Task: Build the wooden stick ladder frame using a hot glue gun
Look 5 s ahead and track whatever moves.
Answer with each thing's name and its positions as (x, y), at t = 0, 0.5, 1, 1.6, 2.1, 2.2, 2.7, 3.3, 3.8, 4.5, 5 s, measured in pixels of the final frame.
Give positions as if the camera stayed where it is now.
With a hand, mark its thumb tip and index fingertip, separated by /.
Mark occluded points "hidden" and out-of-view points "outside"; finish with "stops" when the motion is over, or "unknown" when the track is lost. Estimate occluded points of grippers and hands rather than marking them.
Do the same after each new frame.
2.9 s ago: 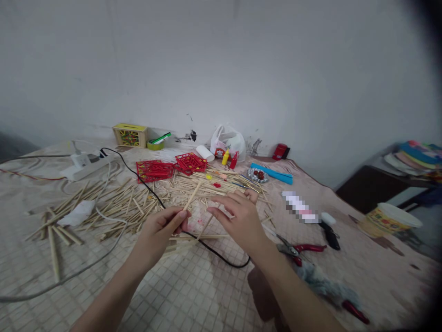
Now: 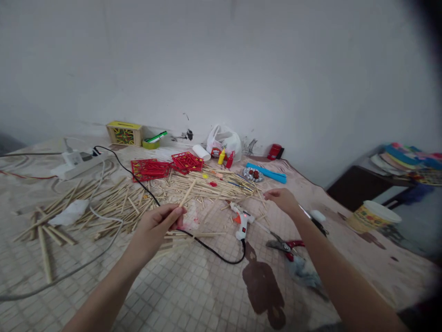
rectangular wooden stick frame: (191, 217) (189, 215) (193, 220) (200, 236) (202, 240) (202, 240) (201, 234) (191, 216) (190, 213) (190, 215) (183, 207)
left hand: (182, 210)/(182, 222) (181, 209)/(183, 218) (182, 209)/(184, 214) (189, 220)/(189, 237) (192, 225)/(191, 243) (191, 225)/(191, 241) (186, 214)/(187, 222) (174, 203)/(176, 205) (172, 201)/(174, 202) (172, 202)/(175, 203) (164, 197)/(167, 198)
right hand: (267, 196)/(265, 198) (269, 198)/(270, 202) (264, 192)/(267, 198) (231, 194)/(225, 190) (229, 196)/(230, 201) (243, 182)/(242, 187) (258, 196)/(259, 203) (238, 214)/(232, 216) (278, 223)/(275, 216) (268, 216)/(265, 211) (203, 207)/(203, 212)

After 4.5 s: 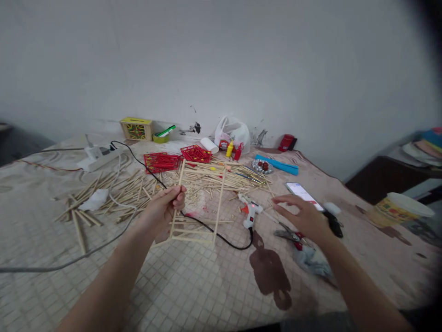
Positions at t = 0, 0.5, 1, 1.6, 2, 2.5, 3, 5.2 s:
rectangular wooden stick frame: (198, 202) (192, 195) (199, 200) (203, 196) (203, 201) (204, 197) (207, 195) (221, 222)
left hand: (181, 189)/(184, 191) (174, 185)/(176, 186) (181, 186)/(186, 189) (186, 188)/(190, 190) (188, 189)/(191, 191) (187, 190)/(190, 191) (187, 192)/(191, 193) (224, 253)/(229, 257)
right hand: (275, 205)/(272, 201) (210, 195)/(211, 200) (218, 199)/(217, 205) (221, 196)/(218, 196) (220, 198)/(219, 199) (221, 197)/(220, 198) (228, 198)/(225, 197) (219, 207)/(214, 208)

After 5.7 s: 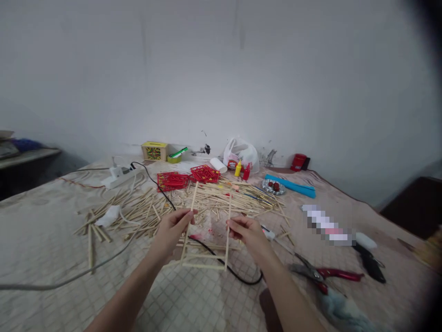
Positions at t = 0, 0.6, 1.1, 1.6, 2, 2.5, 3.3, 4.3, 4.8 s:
rectangular wooden stick frame: (209, 225) (196, 236) (200, 247) stops
left hand: (195, 212)/(197, 221) (192, 221)/(191, 232) (197, 216)/(197, 214) (136, 201)/(135, 197) (139, 195)/(138, 192) (181, 236)/(176, 246) (137, 199)/(135, 197) (141, 204)/(141, 202) (175, 235)/(168, 245)
right hand: (229, 222)/(228, 227) (256, 212)/(255, 214) (255, 210)/(255, 210) (253, 211)/(254, 211) (252, 211)/(253, 211) stops

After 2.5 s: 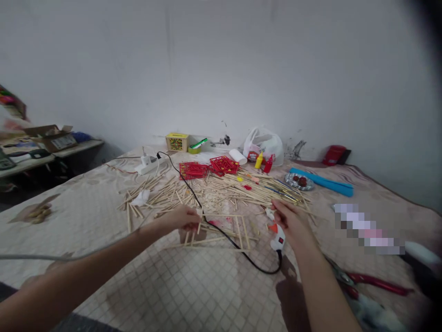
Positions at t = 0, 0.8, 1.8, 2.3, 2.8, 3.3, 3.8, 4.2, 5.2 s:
short wooden stick: hidden hidden hidden hidden (197, 228) (199, 228) (201, 226) (223, 216) (227, 211)
left hand: (200, 219)/(196, 227) (162, 183)/(160, 182) (165, 188)/(165, 187) (194, 217)/(189, 225) (201, 232)/(195, 238) (203, 234)/(196, 239) (205, 232)/(201, 232) (227, 226)/(227, 225) (232, 213)/(231, 215)
right hand: (272, 201)/(272, 202) (272, 201)/(272, 203) (270, 202)/(271, 204) (271, 202)/(271, 205) (269, 202)/(268, 204) (268, 202)/(268, 205) (268, 202)/(268, 206) (239, 226)/(233, 213) (240, 216)/(241, 218)

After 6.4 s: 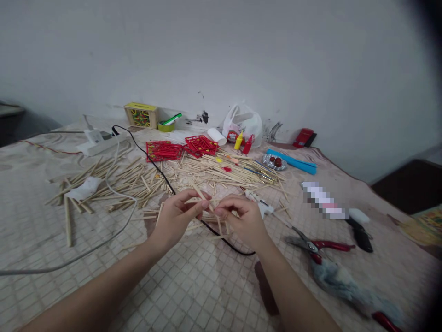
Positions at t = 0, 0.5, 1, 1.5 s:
short wooden stick: (207, 203) (202, 191) (210, 202) (213, 203)
left hand: (209, 204)/(208, 201) (205, 199)/(209, 190) (213, 209)/(219, 195) (214, 214)/(218, 199)
right hand: (214, 211)/(214, 214) (242, 186)/(240, 198) (221, 203)/(217, 200) (217, 209)/(214, 211)

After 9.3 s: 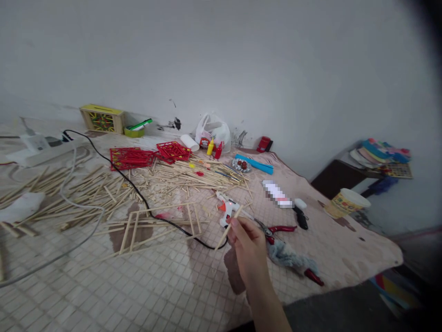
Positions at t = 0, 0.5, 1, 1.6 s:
short wooden stick: (227, 230) (225, 231) (202, 247) (207, 242)
right hand: (232, 220)/(228, 231) (228, 223)/(225, 234) (200, 239)/(201, 249) (207, 228)/(202, 242)

